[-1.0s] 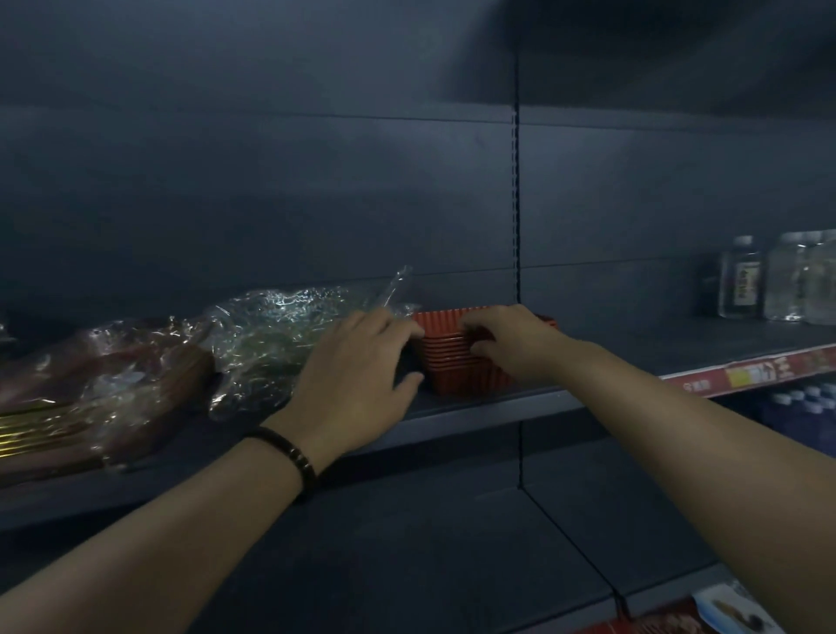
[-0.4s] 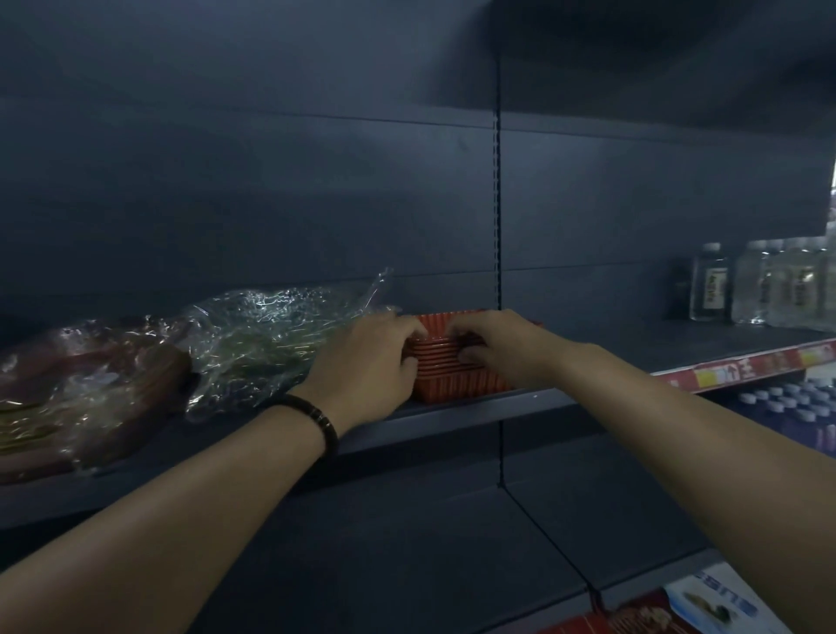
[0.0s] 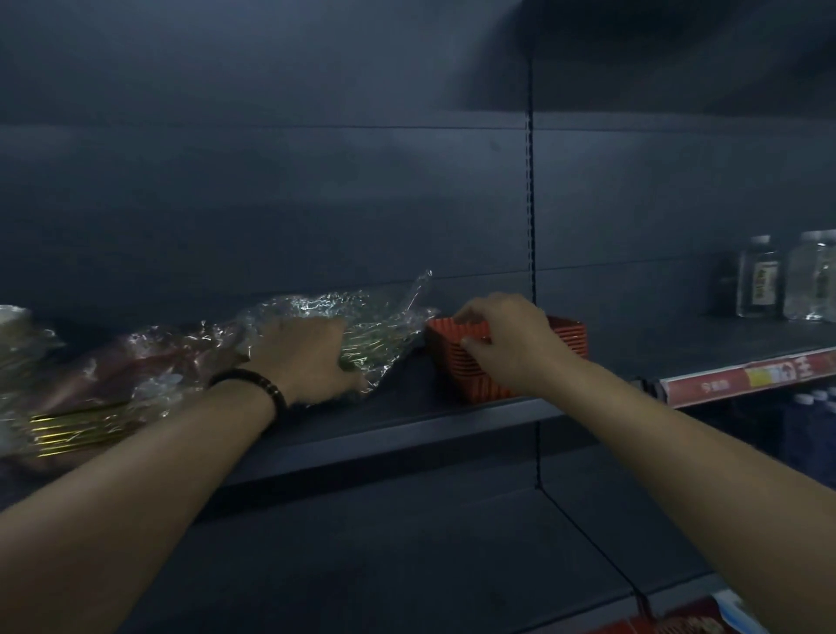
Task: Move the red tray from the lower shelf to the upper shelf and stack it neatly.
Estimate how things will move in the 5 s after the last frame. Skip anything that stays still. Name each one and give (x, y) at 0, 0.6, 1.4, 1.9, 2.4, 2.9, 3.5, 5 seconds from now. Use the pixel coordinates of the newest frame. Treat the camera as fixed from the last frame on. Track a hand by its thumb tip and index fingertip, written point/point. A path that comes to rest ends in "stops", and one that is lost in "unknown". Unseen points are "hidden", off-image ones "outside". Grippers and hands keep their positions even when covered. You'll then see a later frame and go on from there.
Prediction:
plastic-wrapped stack of green dishes: (337, 340) (349, 349) (358, 351) (382, 350) stops
plastic-wrapped reddish-brown gold-trimmed trays: (128, 390) (128, 390) (128, 390) (128, 390) (140, 400) (152, 395) (164, 400) (175, 399)
plastic-wrapped stack of white bowls: (13, 366) (13, 366) (13, 366) (13, 366) (13, 366) (13, 366) (13, 366) outside
left hand: (374, 380)/(347, 340) (375, 386)/(358, 359) (394, 388)/(376, 358) (95, 346)/(95, 333) (28, 412)/(34, 434) (35, 400)/(64, 411) (27, 383)/(72, 424) outside
right hand: (464, 338)/(454, 322) (390, 419)/(393, 374) (407, 425)/(404, 377) (263, 504)/(249, 479) (129, 453)/(149, 421) (96, 468)/(143, 421) (105, 472)/(161, 415) outside

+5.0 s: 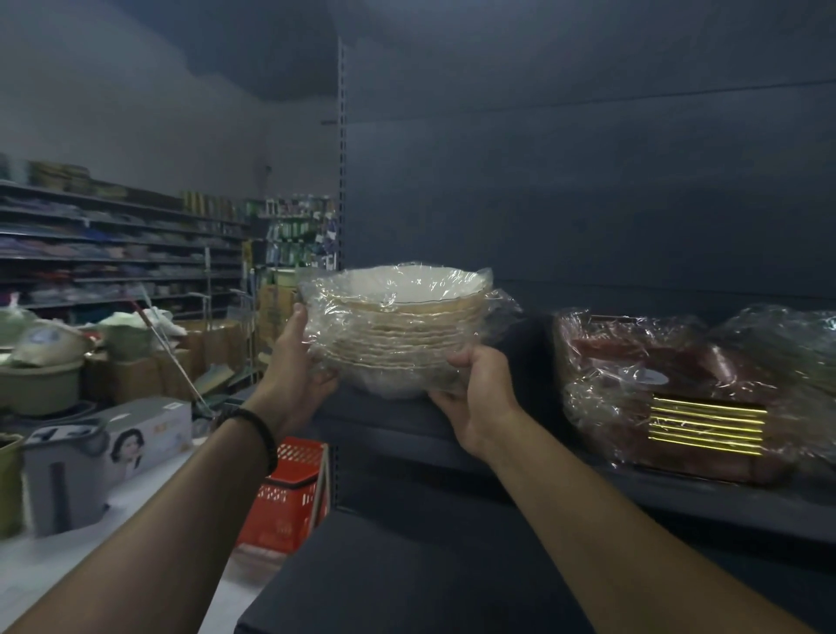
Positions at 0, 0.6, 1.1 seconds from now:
plastic-wrapped stack of white bowls: (398, 329) (434, 342) (464, 346)
left hand: (306, 305)/(339, 320) (326, 322)/(359, 332) (355, 322)/(377, 336)
right hand: (448, 365)/(434, 348) (474, 412)/(484, 360) (493, 428)/(524, 365)

